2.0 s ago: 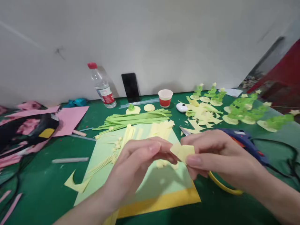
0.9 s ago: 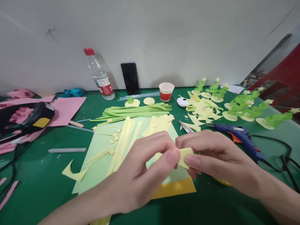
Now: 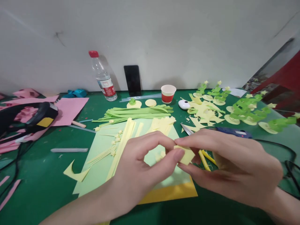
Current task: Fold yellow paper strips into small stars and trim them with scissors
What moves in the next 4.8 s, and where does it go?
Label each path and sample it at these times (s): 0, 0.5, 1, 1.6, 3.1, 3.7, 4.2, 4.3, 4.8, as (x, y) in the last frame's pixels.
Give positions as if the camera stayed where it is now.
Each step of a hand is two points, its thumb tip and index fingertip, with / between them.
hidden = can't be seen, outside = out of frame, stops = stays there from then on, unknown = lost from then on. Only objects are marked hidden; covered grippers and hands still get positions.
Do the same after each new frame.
left hand: (181, 150)/(178, 165) (182, 152)/(176, 161) (182, 152)/(177, 167) (184, 153)/(177, 174) (184, 154)/(183, 171) (185, 159)/(178, 175) (186, 158)/(182, 176) (187, 158)/(180, 174) (186, 158)/(178, 173)
right hand: (183, 154)/(170, 154) (188, 151)/(172, 155) (183, 150)/(175, 151) (187, 149)/(182, 153) unknown

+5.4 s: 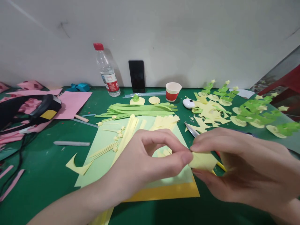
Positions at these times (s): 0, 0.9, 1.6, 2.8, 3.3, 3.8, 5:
left hand: (190, 158)/(188, 175) (190, 160)/(192, 175) (194, 156)/(185, 176) (197, 162)/(194, 177) (196, 161)/(191, 176) (204, 164)/(199, 177) (192, 161)/(196, 175)
right hand: (189, 145)/(201, 162) (184, 157)/(198, 162) (183, 128)/(194, 158) (187, 146)/(198, 156) unknown

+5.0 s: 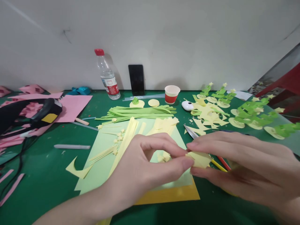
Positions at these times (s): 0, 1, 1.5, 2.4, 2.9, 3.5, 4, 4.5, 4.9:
folded yellow paper pentagon: (199, 160) (198, 154) (191, 151) (191, 154) (191, 156) (185, 150) (179, 150) (177, 140) (173, 156)
left hand: (190, 163)/(193, 177) (192, 155)/(190, 168) (175, 149)/(170, 165) (179, 144)/(176, 165) (180, 151)/(176, 173) (180, 150)/(182, 165) (178, 140)/(181, 155) (177, 134)/(178, 141) (146, 147)/(146, 148)

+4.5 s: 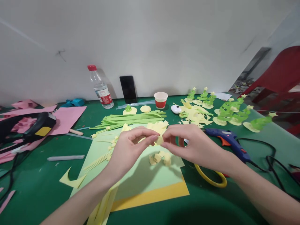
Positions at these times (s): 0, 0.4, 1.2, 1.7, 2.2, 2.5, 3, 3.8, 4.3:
folded yellow paper pentagon: (159, 139) (164, 157) hidden hidden hidden hidden hidden hidden hidden
long yellow paper strip: hidden hidden (124, 185) (142, 187) (160, 182) (168, 179) (174, 159) (170, 150) (168, 154)
left hand: (158, 135)/(161, 140) (136, 149)/(137, 151) (127, 157)/(126, 159) (143, 158)/(142, 169) (163, 143)/(164, 143) (163, 142)/(172, 146) (171, 152)/(184, 155) (168, 148)/(170, 154) (169, 155)/(174, 169)
right hand: (162, 142)/(164, 152) (161, 162)/(160, 157) (164, 162)/(164, 158) (158, 160)/(156, 167) (160, 163)/(175, 172) (167, 161)/(180, 169) (175, 155)/(185, 150) (179, 152)/(191, 169) (168, 164)/(176, 156)

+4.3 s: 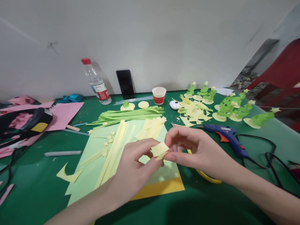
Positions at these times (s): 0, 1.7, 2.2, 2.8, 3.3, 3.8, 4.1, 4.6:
long yellow paper strip: (160, 151) (177, 151) (175, 173) (171, 155) (169, 151) (172, 154) (174, 155) (171, 158)
right hand: (159, 161)/(169, 153) (168, 146)/(175, 139) (171, 174)/(170, 142) (170, 158)/(168, 141) (174, 154)/(184, 168) (178, 154)/(187, 168) (177, 154)/(185, 166) (173, 156)/(183, 173)

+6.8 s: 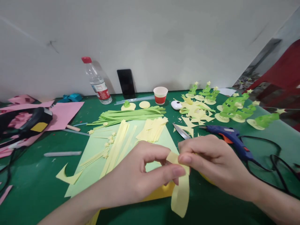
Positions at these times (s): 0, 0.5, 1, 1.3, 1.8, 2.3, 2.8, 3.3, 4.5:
long yellow paper strip: (181, 172) (180, 157) (177, 158) (178, 159) (177, 162) (177, 160) (181, 155) (182, 165) (179, 159)
left hand: (186, 167)/(172, 192) (182, 157)/(179, 148) (176, 154)/(177, 163) (180, 154)/(177, 159) (174, 145)/(175, 158) (175, 155)/(173, 160) (169, 140)/(168, 149) (176, 148)/(174, 162) (176, 148)/(177, 160)
right hand: (171, 153)/(198, 174) (173, 159)/(198, 179) (174, 163)/(203, 183) (173, 164)/(202, 184) (170, 165)/(198, 183) (171, 160)/(201, 182) (174, 155)/(198, 175) (174, 153)/(200, 178) (173, 152)/(192, 172)

